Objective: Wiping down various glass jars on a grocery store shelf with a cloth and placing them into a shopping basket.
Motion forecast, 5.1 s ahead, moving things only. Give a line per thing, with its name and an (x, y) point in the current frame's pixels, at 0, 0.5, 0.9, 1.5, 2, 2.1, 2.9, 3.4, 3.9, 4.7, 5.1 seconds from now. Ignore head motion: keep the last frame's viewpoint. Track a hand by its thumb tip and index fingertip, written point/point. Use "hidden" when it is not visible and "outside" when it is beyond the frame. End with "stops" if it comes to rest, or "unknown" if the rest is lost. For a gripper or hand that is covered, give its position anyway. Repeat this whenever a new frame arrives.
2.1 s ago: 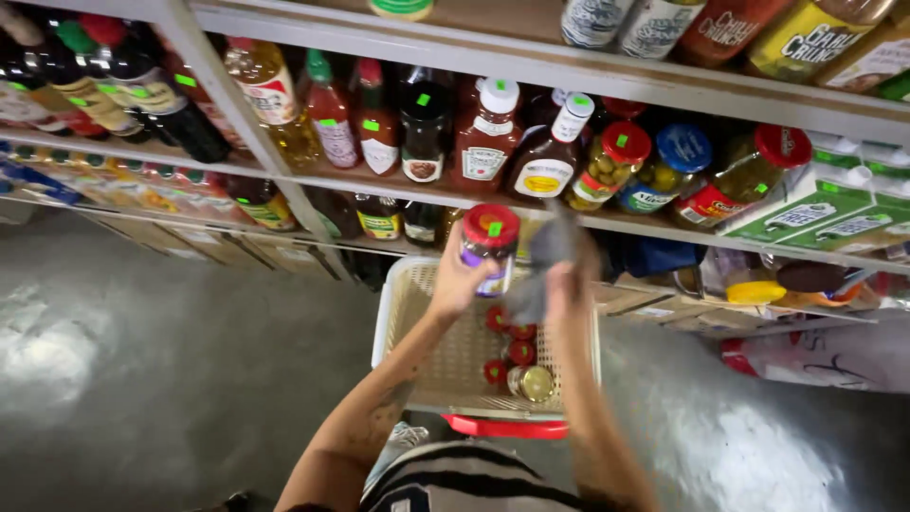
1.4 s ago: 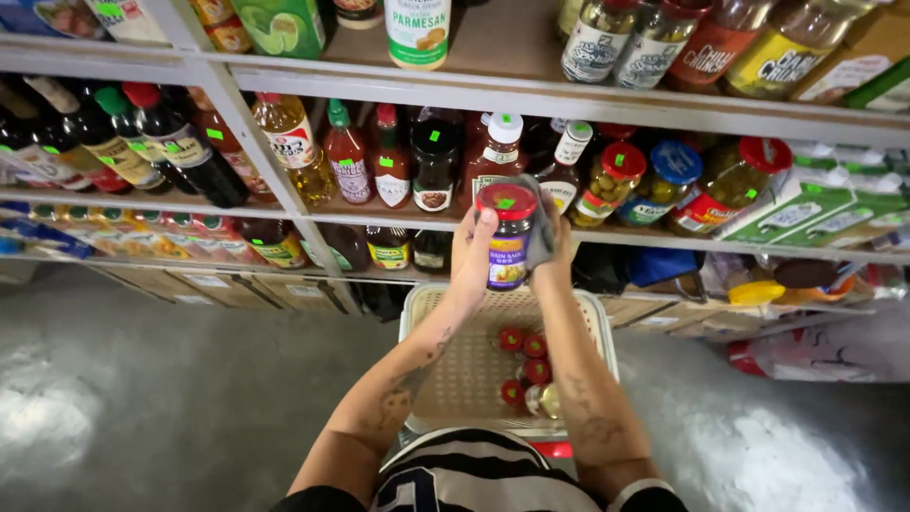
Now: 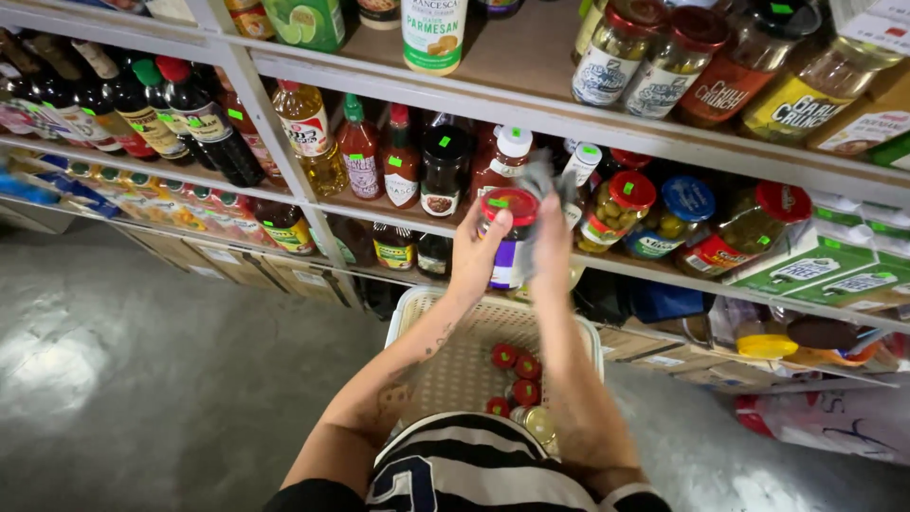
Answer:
red-lidded sauce jar with purple label: (508, 236) (503, 227) (490, 210) (498, 231) (506, 228) (519, 227) (501, 221) (491, 238) (505, 216) (502, 238) (497, 213)
gray cloth: (540, 199) (534, 264) (559, 221) (540, 258) (511, 287) (521, 286) (543, 239) (507, 242) (526, 281) (520, 236) (498, 244)
left hand: (507, 214)/(504, 197) (478, 203)/(499, 189) (504, 205)/(497, 190) (449, 210)/(502, 198) (480, 218)/(500, 186) (514, 207)/(501, 169) (490, 198)/(494, 183) (492, 211)/(506, 206) (451, 202)/(512, 183) (525, 264)/(511, 219) (476, 192)/(499, 189)
right hand: (545, 203)/(562, 168) (546, 217)/(522, 204) (507, 231)/(536, 192) (535, 218)/(512, 200) (542, 227)/(515, 215) (551, 231)/(519, 214) (561, 222)/(553, 215) (509, 216)/(517, 177) (556, 227)/(534, 200) (538, 208)/(528, 194) (497, 239)/(539, 197)

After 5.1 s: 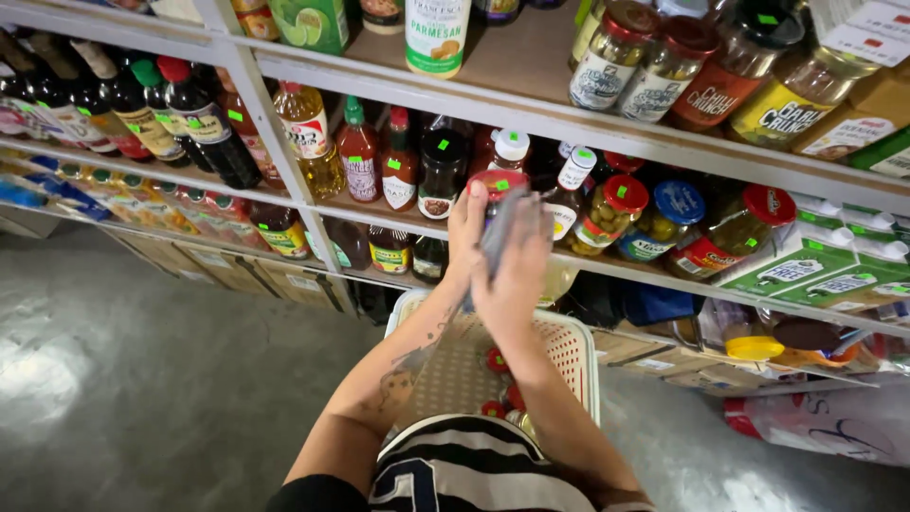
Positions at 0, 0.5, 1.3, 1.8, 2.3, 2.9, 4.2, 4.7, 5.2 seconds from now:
red-lidded sauce jar with purple label: (498, 206) (501, 220) (505, 226) (508, 229) (504, 207) (509, 205) outside outside outside
gray cloth: (500, 235) (530, 256) (534, 181) (536, 217) (552, 202) (534, 247) (532, 60) (533, 69) (541, 60)
left hand: (478, 185)/(499, 182) (464, 198)/(494, 186) (494, 200)/(511, 213) (494, 187)/(510, 204) (517, 202)/(490, 183) (531, 207)/(507, 183) outside outside outside
right hand: (500, 229)/(540, 189) (541, 209)/(522, 186) (510, 209)/(523, 168) (541, 204)/(535, 183) (544, 221)/(561, 189) (556, 219)/(543, 205) (537, 3)/outside (547, 27)/(584, 10) (544, 32)/(579, 18)

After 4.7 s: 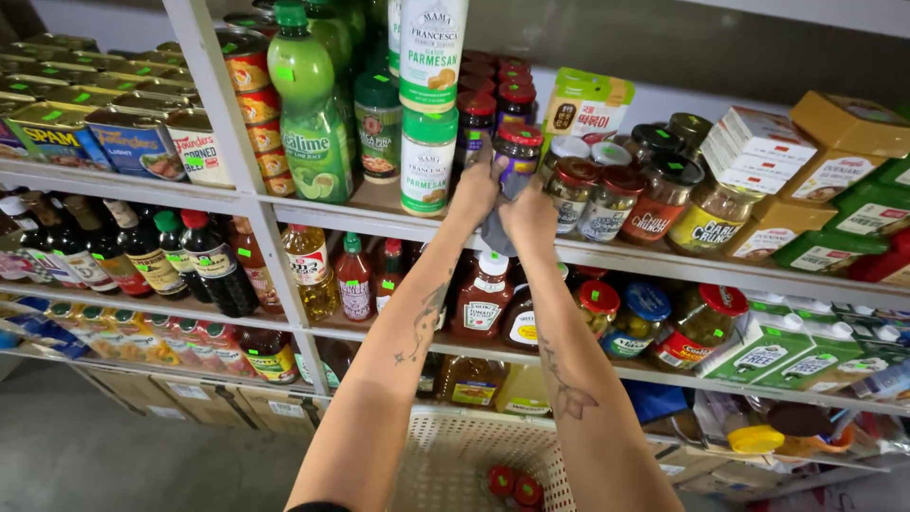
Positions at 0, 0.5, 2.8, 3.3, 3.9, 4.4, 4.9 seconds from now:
gray cloth: (498, 225) (502, 218) (534, 361) outside outside outside outside
left hand: (504, 159)/(484, 130) (499, 169)/(482, 158) (526, 314)/(524, 302) outside outside outside outside/(470, 509)
right hand: (504, 196)/(531, 183) (503, 200)/(528, 189) (550, 327)/(561, 322) outside (473, 504)/(483, 494) (482, 505)/(485, 498) (505, 504)/(501, 484)

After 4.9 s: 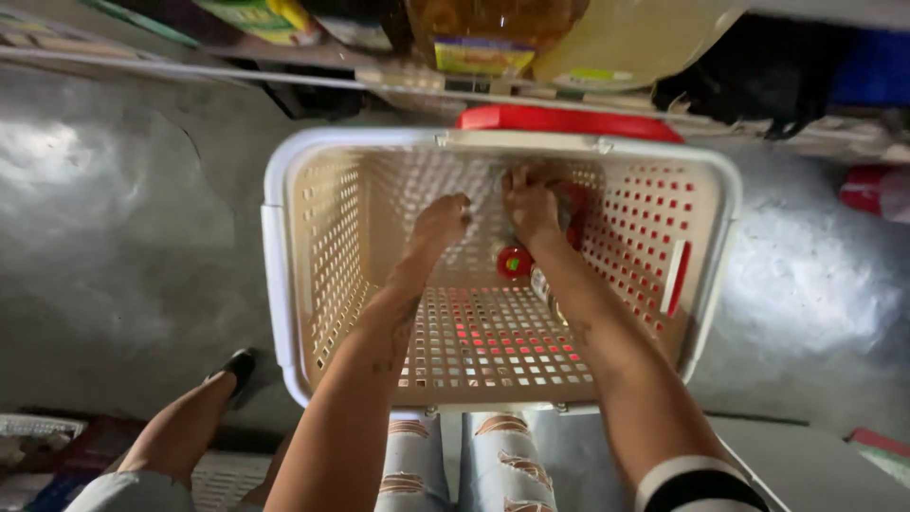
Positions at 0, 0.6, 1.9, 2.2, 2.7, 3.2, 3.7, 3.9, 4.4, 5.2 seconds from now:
gray cloth: (559, 210) (665, 255) (564, 315) hidden hidden (801, 134) (659, 279) (707, 291) hidden hidden
red-lidded sauce jar with purple label: (520, 182) (503, 412) hidden hidden hidden hidden hidden hidden hidden hidden
left hand: (469, 218)/(465, 201) (521, 307)/(484, 201) unknown
right hand: (512, 194)/(511, 171) (643, 223)/(642, 198) unknown

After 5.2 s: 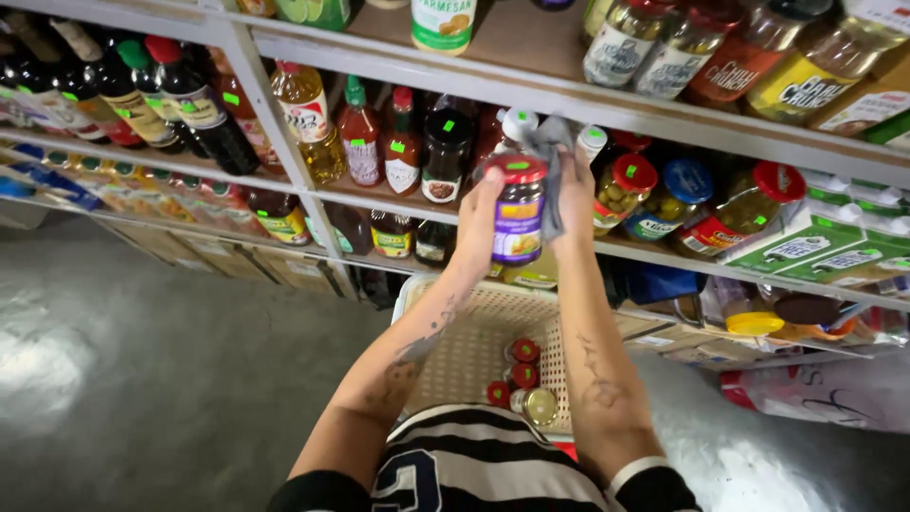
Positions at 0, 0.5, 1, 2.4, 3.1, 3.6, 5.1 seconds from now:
gray cloth: (552, 171) (540, 242) (514, 189) (530, 214) (529, 238) (535, 248) (526, 277)
red-lidded sauce jar with purple label: (518, 210) (506, 196) (494, 221) (507, 222) (505, 219) (513, 221) (517, 216)
left hand: (487, 177)/(512, 180) (468, 170)/(500, 161) (495, 192)/(498, 172) (511, 222)/(501, 188) (487, 186)/(496, 177) (499, 184)/(501, 191) (505, 181)/(506, 158)
right hand: (555, 158)/(554, 139) (564, 201)/(538, 177) (516, 200)/(539, 160) (529, 183)/(523, 169) (548, 198)/(531, 194) (552, 205)/(530, 210) (555, 203)/(526, 184)

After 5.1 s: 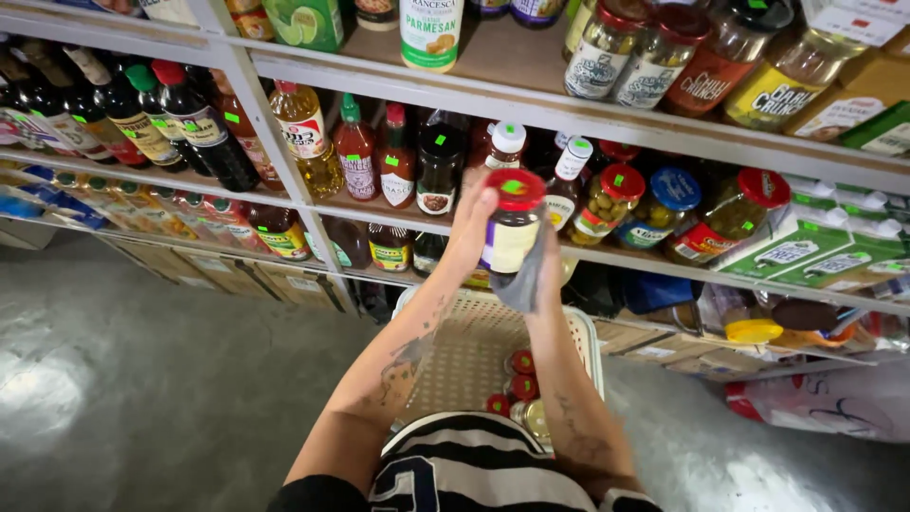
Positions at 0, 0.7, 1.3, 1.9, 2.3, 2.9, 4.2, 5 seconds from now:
gray cloth: (522, 282) (545, 193) (551, 213) (541, 219) (547, 219) (556, 226) (530, 277) (543, 193)
red-lidded sauce jar with purple label: (510, 222) (500, 198) (512, 196) (509, 217) (516, 205) (504, 204) (513, 218) (502, 229)
left hand: (497, 188)/(499, 165) (501, 193)/(490, 182) (523, 198)/(502, 167) (491, 186)/(499, 166) (529, 200)/(512, 171) (470, 173)/(496, 171) (497, 200)/(498, 171) (476, 194)/(494, 204)
right hand: (548, 209)/(519, 191) (535, 201)/(538, 182) (552, 207)/(546, 187) (548, 199)/(530, 194) (556, 202)/(539, 204) (573, 202)/(560, 189) (550, 207)/(516, 195) (534, 199)/(535, 180)

